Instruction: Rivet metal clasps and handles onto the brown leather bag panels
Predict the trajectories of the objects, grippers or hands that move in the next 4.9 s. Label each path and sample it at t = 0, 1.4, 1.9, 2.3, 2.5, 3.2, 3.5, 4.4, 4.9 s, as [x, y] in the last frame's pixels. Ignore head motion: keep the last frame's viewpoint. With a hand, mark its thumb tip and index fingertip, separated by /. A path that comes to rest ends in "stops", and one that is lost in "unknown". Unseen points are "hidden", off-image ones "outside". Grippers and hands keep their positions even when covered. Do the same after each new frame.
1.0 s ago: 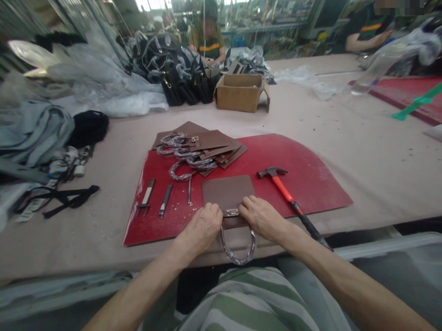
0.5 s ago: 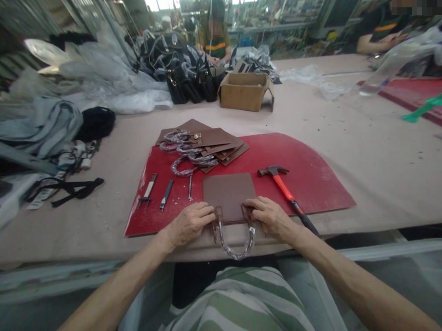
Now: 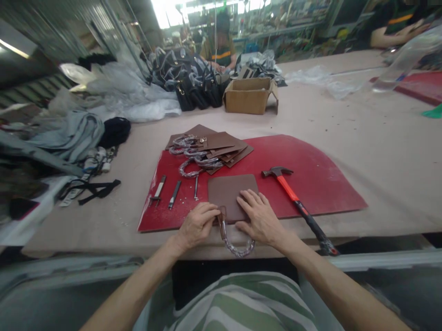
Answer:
claw hammer with orange and black handle: [295, 200] [295, 200] [295, 200] [295, 200] [295, 200] [295, 200] [295, 200] [299, 205] [300, 214]
dark flat narrow punch: [175, 194] [185, 199] [210, 203] [221, 206] [223, 207] [227, 207] [230, 206] [234, 203] [234, 205]
left hand: [214, 217]/[223, 215] [191, 205]/[189, 197] [213, 205]/[213, 201] [224, 209]/[225, 204] [227, 209]/[227, 205] [230, 209]/[233, 206] [231, 209]/[235, 206] stops
right hand: [240, 223]/[239, 200] [242, 219]/[241, 199] [242, 219]/[241, 199] [241, 219]/[241, 200] [241, 219]/[241, 200] [242, 221]/[240, 202] [243, 220]/[240, 202] [288, 200]/[292, 202] [288, 212]/[297, 225]

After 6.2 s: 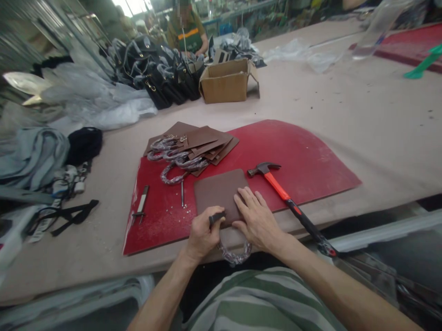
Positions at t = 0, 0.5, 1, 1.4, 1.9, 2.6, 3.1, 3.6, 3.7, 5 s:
claw hammer with orange and black handle: [287, 200] [287, 200] [287, 200] [287, 200] [287, 200] [294, 199] [285, 214] [297, 198] [296, 197] [291, 198]
dark flat narrow punch: [218, 217] [215, 214] [218, 214] [221, 211] [223, 209] [226, 204] [226, 204] [226, 203] [228, 205] [162, 207]
left hand: [221, 217]/[224, 213] [221, 213]/[221, 209] [223, 213]/[225, 209] [225, 212]/[228, 207] [225, 211]/[229, 208] [227, 210]/[230, 207] [227, 211]/[232, 206] [227, 210]/[231, 207] [227, 210]/[231, 207] [169, 199]/[170, 201]
right hand: [236, 220]/[234, 198] [237, 220]/[235, 197] [236, 221]/[234, 197] [235, 221]/[235, 198] [235, 221]/[234, 198] [282, 199]/[285, 198] [271, 207]/[286, 221] [280, 196]/[291, 210] [282, 190]/[292, 204] [236, 216]/[232, 196]

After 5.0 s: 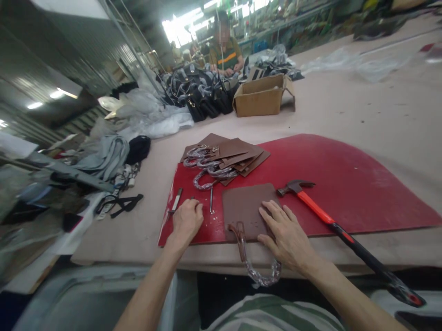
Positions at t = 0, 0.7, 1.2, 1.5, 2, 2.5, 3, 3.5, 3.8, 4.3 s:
claw hammer with orange and black handle: [331, 224] [331, 224] [331, 224] [331, 224] [331, 224] [332, 223] [344, 222] [324, 245] [333, 222] [326, 222]
thin round metal hole punch: [211, 200] [212, 208] [242, 215] [243, 215] [247, 217] [250, 217] [253, 215] [253, 219] [253, 218] [246, 213]
left hand: [199, 204]/[199, 206] [215, 202]/[211, 203] [243, 213]/[242, 213] [243, 214]/[243, 213] [248, 217]/[251, 220] [252, 220]/[255, 223] [253, 220]/[257, 222] [253, 222]/[257, 221] [253, 222]/[256, 225] [245, 214]/[248, 217]
right hand: [262, 232]/[259, 210] [261, 234]/[259, 210] [260, 235]/[259, 211] [261, 236]/[258, 211] [261, 237]/[259, 211] [318, 216]/[319, 215] [319, 209]/[329, 229] [308, 229]/[312, 240] [316, 212]/[325, 226] [263, 239]/[260, 213]

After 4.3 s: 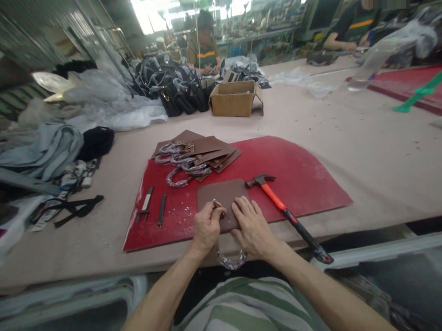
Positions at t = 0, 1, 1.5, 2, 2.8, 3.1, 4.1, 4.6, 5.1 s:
brown leather bag panel with handle: [204, 145] [204, 145] [204, 145] [204, 145] [202, 146] [202, 187] [218, 204] stops
thin round metal hole punch: [219, 206] [185, 197] stops
left hand: [218, 207]/[221, 209] [207, 215]/[202, 211] unknown

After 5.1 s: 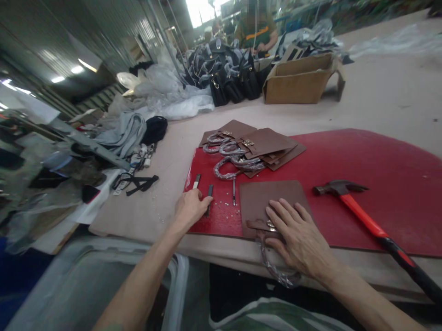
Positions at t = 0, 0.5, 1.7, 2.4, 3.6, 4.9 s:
dark flat narrow punch: [209, 198] [210, 199] [217, 193] stops
wide two-pronged metal punch: [196, 184] [196, 184] [196, 184] [194, 187] [229, 208] [235, 213]
left hand: [208, 197]/[201, 200] [211, 200]/[208, 204] [210, 192]/[207, 186] [197, 194]/[191, 197] [239, 215]/[242, 211] [244, 219]/[247, 216]

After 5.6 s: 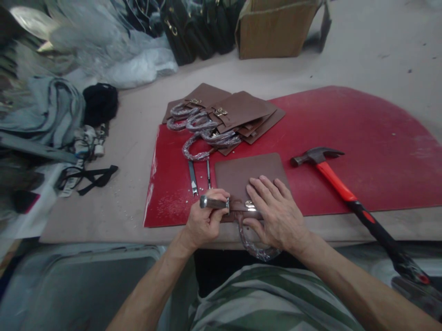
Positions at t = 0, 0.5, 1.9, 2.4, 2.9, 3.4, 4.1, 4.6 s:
wide two-pronged metal punch: [215, 203] [215, 203] [210, 207] [205, 217] [192, 204] [190, 206] [195, 198] [186, 197]
left hand: [224, 207]/[228, 203] [225, 207]/[229, 203] [222, 208]/[226, 205] [217, 212]/[221, 208] [207, 207]/[210, 203] [206, 209]/[208, 206] [208, 202]/[211, 198] [202, 201]/[204, 195]

